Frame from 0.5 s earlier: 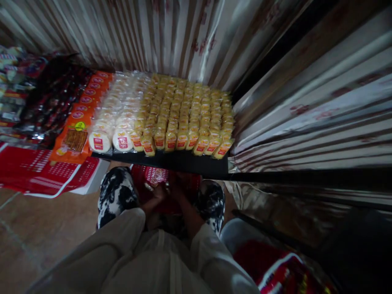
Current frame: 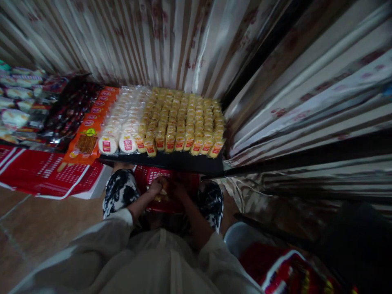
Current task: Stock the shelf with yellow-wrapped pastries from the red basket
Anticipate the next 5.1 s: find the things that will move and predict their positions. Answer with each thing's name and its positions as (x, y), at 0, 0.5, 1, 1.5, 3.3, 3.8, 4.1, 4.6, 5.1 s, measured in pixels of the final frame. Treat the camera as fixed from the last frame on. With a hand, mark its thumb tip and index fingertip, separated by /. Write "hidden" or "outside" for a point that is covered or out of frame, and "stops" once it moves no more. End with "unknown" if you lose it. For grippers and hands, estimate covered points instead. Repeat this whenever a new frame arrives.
yellow-wrapped pastry: hidden (171, 178) (184, 152) (187, 147) stops
yellow-wrapped pastry: hidden hidden hidden hidden hidden hidden hidden (168, 181) (173, 165)
left hand: (163, 182)/(166, 182) (171, 180)/(170, 177) (183, 152)/(184, 142) (187, 147)/(188, 138) unknown
right hand: (169, 188)/(167, 184) (175, 186)/(172, 181) (193, 163)/(191, 154) (200, 158)/(197, 150) unknown

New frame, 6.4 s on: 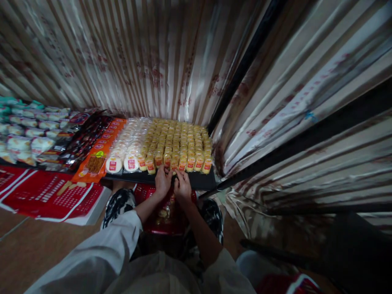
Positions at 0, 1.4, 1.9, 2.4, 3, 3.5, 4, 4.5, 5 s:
yellow-wrapped pastry: hidden hidden hidden hidden hidden (164, 201) (168, 196) (168, 192) (165, 177)
left hand: (171, 171)/(169, 168) (169, 184)/(170, 182) unknown
right hand: (178, 179)/(175, 169) (177, 190)/(172, 188) (161, 221)/(159, 222) unknown

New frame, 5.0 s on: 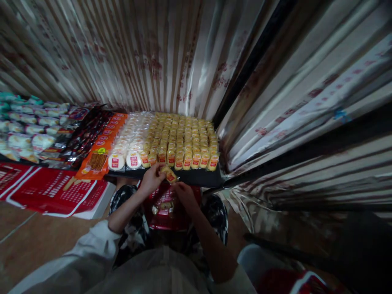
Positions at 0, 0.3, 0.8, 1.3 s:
yellow-wrapped pastry: (169, 175) (169, 167) (171, 163) (170, 161)
left hand: (165, 173)/(165, 167) (167, 165)/(171, 159) (170, 162)/(174, 154) (170, 175)/(171, 167)
right hand: (173, 183)/(173, 188) (174, 178)/(171, 180) (178, 174)/(174, 170) (180, 173)/(177, 165)

